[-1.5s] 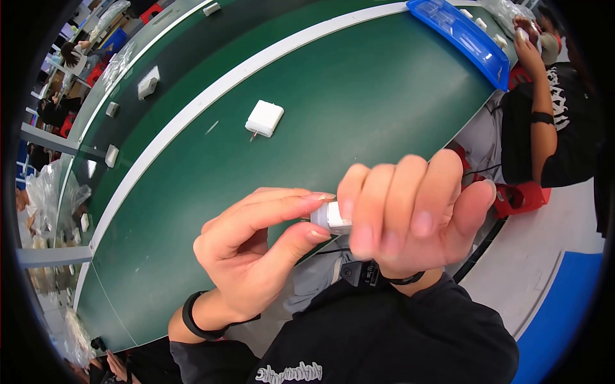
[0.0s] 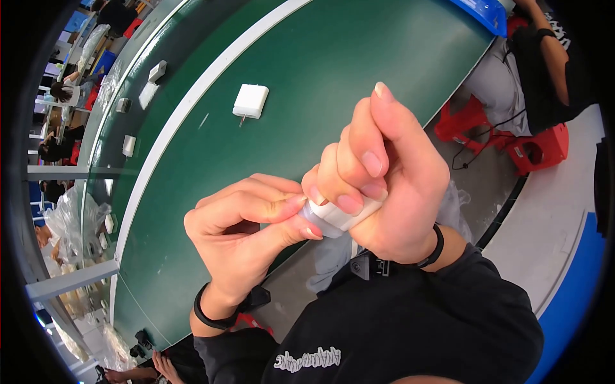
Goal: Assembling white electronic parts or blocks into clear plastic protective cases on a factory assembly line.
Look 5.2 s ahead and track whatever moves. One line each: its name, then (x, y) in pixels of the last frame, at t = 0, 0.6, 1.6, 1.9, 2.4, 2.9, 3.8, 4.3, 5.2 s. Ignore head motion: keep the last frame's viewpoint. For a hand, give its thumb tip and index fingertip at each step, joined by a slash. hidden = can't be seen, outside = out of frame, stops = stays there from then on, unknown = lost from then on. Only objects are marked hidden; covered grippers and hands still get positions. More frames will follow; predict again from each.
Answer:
white charger block in clear plastic case: (344, 209) (339, 178) (332, 172) (356, 169) (341, 181) (340, 166) (311, 179) (329, 192) (321, 171)
left hand: (314, 227)/(296, 210) (301, 199)/(290, 179) (324, 204)/(291, 147) (324, 203)/(344, 196) (316, 197)/(302, 182) (328, 205)/(291, 145) (310, 237)/(253, 157) (328, 252)/(282, 180) (321, 227)/(300, 202)
right hand: (390, 90)/(381, 170) (416, 76)/(406, 135) (433, 65)/(397, 125) (404, 73)/(382, 91) (458, 83)/(412, 129) (440, 70)/(416, 103) (392, 223)/(387, 139) (361, 252)/(368, 177) (372, 137)/(334, 123)

